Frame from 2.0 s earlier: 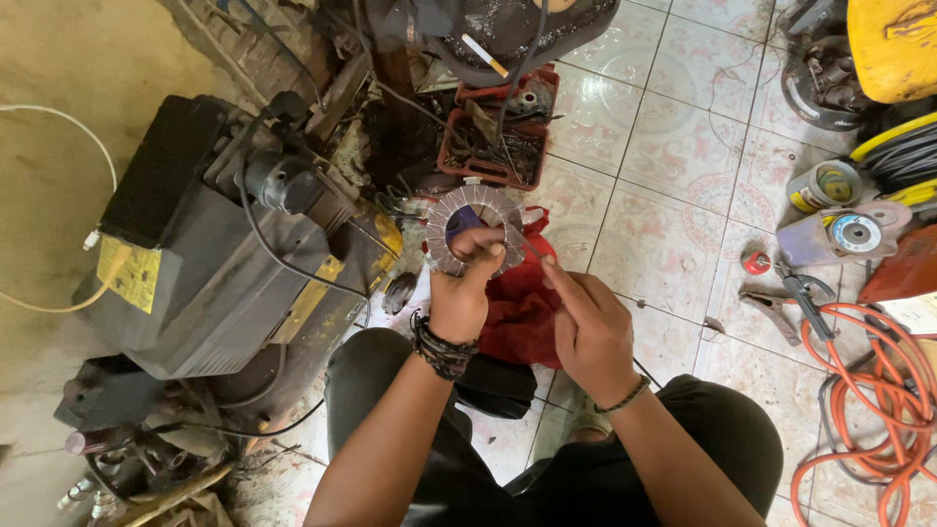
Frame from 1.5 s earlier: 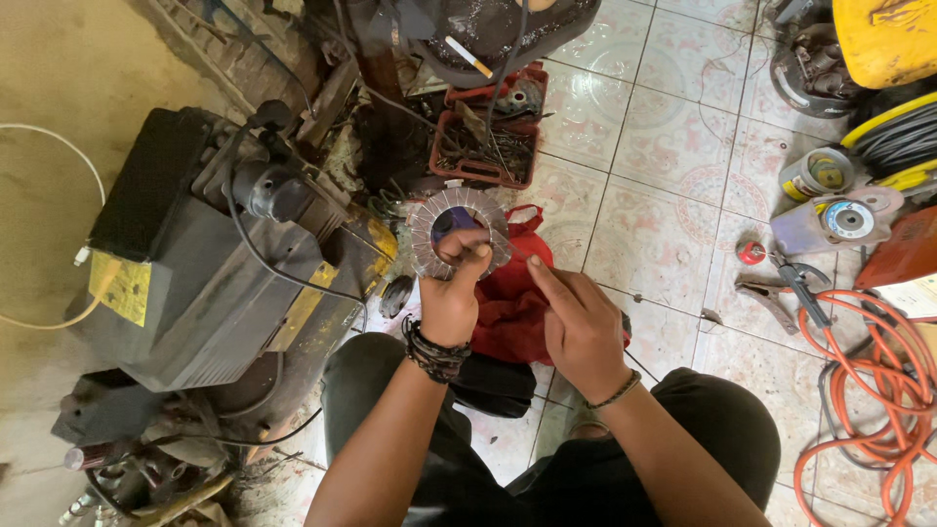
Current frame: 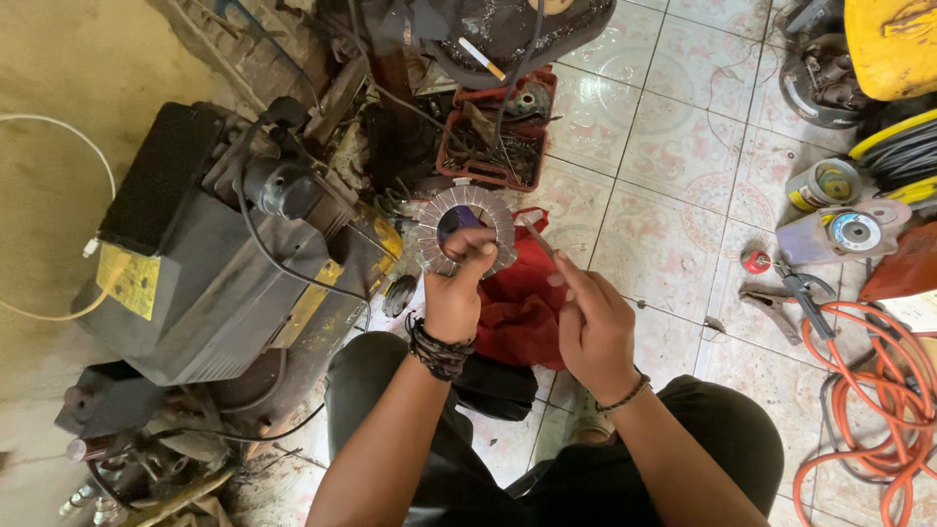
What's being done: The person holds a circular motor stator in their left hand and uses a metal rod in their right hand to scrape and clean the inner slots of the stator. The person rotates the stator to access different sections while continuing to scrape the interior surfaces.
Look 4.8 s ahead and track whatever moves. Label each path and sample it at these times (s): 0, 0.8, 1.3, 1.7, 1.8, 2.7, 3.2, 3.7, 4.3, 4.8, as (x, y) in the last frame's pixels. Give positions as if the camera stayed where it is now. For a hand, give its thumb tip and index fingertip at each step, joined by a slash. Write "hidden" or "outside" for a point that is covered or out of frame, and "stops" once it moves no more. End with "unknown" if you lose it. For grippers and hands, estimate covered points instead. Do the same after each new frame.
slotted metal stator ring: (466, 231) (488, 244) (516, 259) (542, 236) (545, 226) (561, 202) (569, 196) (560, 196) (504, 177) (497, 178)
thin metal hacksaw blade: (558, 261) (540, 262) (568, 267) (590, 277) (592, 268) (609, 250) (620, 247) (620, 243) (587, 214) (559, 218)
left hand: (503, 269)/(500, 257) (515, 259)/(512, 251) (533, 274)/(528, 265) (521, 239)/(516, 243) (515, 228)/(514, 227) (517, 200)/(514, 210) (588, 237)/(582, 225) (579, 226)/(572, 219) (533, 197)/(528, 199) (521, 206)/(512, 210)
right hand: (577, 293)/(556, 254) (564, 282)/(544, 249) (551, 262)/(549, 278) (573, 239)/(571, 244) (577, 229)/(578, 234) (598, 212)/(598, 219) (613, 208)/(611, 213) (607, 209)/(601, 210) (595, 228)/(583, 191) (573, 248)/(562, 207)

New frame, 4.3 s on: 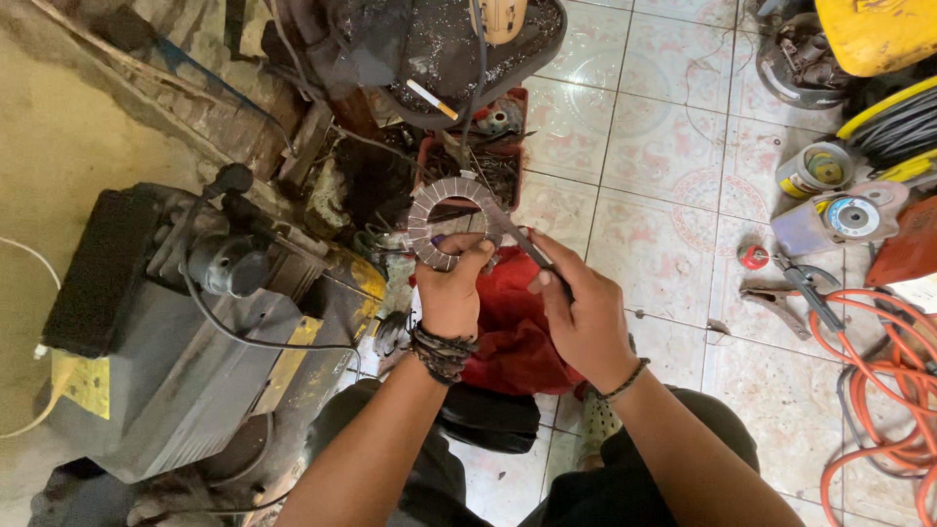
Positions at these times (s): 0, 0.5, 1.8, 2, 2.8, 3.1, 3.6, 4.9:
slotted metal stator ring: (455, 224) (452, 222) (455, 229) (460, 234) (517, 241) (516, 244) (467, 227) (451, 226)
thin metal hacksaw blade: (542, 259) (515, 264) (501, 253) (503, 252) (583, 273) (588, 273) (530, 267) (503, 252)
left hand: (488, 241)/(483, 243) (480, 249)/(471, 253) (495, 248)/(489, 253) (498, 252)/(495, 252) (517, 273)/(523, 263) (536, 279)/(531, 277) (500, 259)/(493, 268) (490, 260)/(481, 265)
right hand: (552, 273)/(534, 236) (534, 293)/(516, 253) (534, 299)/(503, 259) (535, 300)/(505, 258) (567, 249)/(556, 250) (573, 247)/(557, 248) (544, 294)/(539, 234) (526, 307)/(508, 254)

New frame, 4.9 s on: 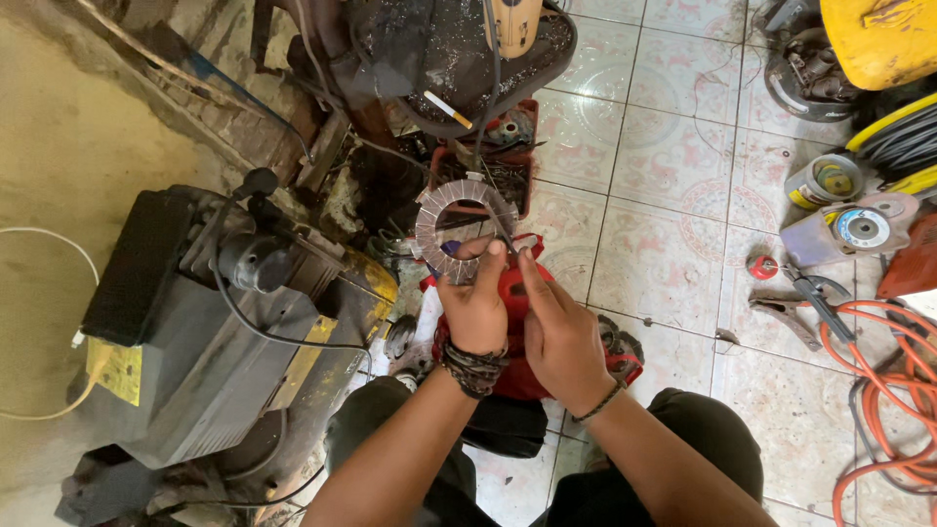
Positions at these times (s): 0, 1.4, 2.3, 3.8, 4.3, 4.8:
slotted metal stator ring: (466, 228) (468, 228) (441, 223) (459, 226) (476, 231) (466, 228)
left hand: (502, 262)/(494, 267) (496, 264)/(494, 276) (463, 247)/(466, 266) (482, 250)/(486, 276) (499, 253)/(503, 272) (490, 257)/(489, 277)

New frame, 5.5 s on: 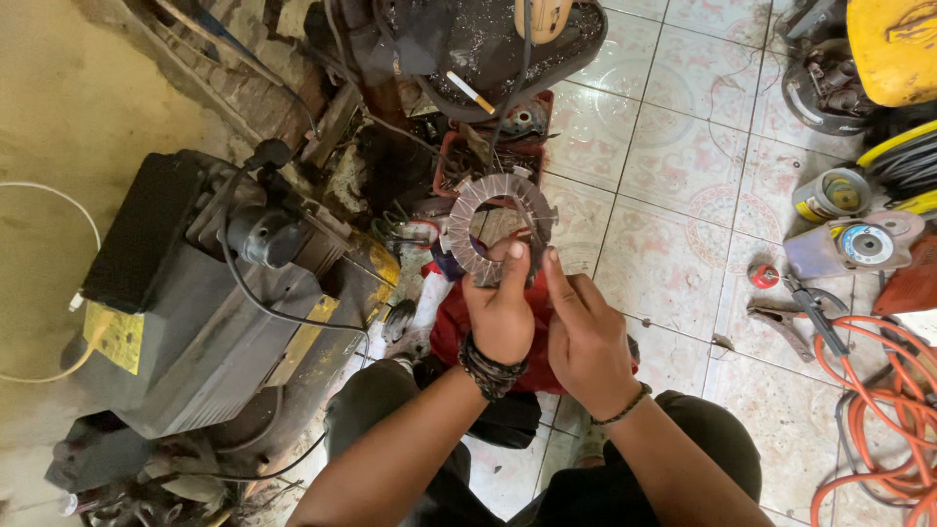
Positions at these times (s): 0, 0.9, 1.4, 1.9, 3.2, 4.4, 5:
slotted metal stator ring: (499, 225) (485, 222) (489, 224) (485, 219) stops
left hand: (518, 258)/(525, 277) (506, 262)/(508, 275) (512, 256)/(514, 269) (506, 251)/(505, 264) (497, 245)/(496, 257) (505, 247)/(503, 265) (502, 250)/(501, 264)

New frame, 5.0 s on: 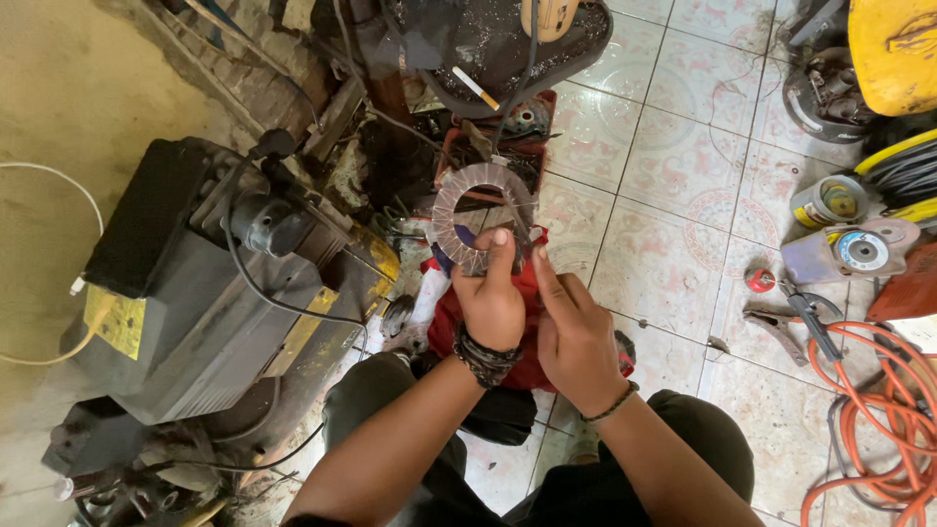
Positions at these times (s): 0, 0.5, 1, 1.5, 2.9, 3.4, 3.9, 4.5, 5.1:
thin metal hacksaw blade: (530, 246) (533, 246) (532, 245) (532, 247) (531, 249) (527, 253) (529, 242) (549, 247) (535, 253)
right hand: (558, 304)/(539, 252) (559, 302)/(540, 250) (557, 295)/(538, 244) (556, 300)/(538, 252) (558, 303)/(537, 255) (555, 309)/(536, 259) (556, 296)/(537, 246) (570, 298)/(558, 250) (563, 311)/(541, 258)

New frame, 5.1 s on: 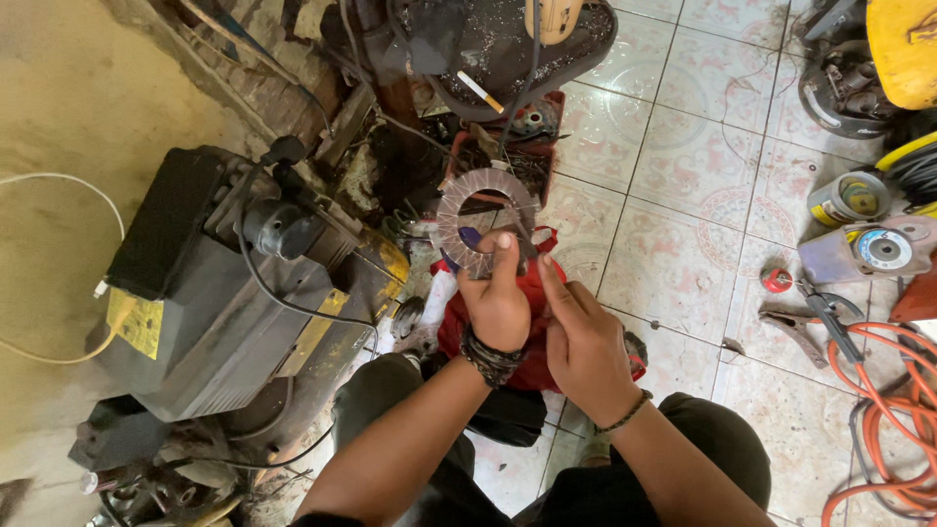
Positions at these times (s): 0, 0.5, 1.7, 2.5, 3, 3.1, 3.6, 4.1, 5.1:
slotted metal stator ring: (486, 220) (472, 217) (488, 227) (490, 227) (458, 198) (465, 199) (569, 234) (533, 209) (526, 206)
thin metal hacksaw blade: (537, 255) (531, 260) (535, 252) (535, 248) (562, 275) (563, 276) (622, 277) (664, 266) (589, 256)
left hand: (507, 249)/(507, 260) (495, 243)/(497, 255) (506, 267)/(503, 277) (514, 267)/(511, 273) (468, 216)/(478, 236) (474, 212)/(482, 233) (580, 272)/(584, 277) (529, 248)/(534, 260) (528, 251)/(534, 267)
right hand: (566, 312)/(543, 260) (563, 317)/(542, 265) (559, 306)/(541, 255) (560, 299)/(539, 249) (572, 298)/(562, 252) (567, 296)/(563, 249) (614, 255)/(592, 257) (657, 257)/(639, 223) (606, 252)/(589, 302)

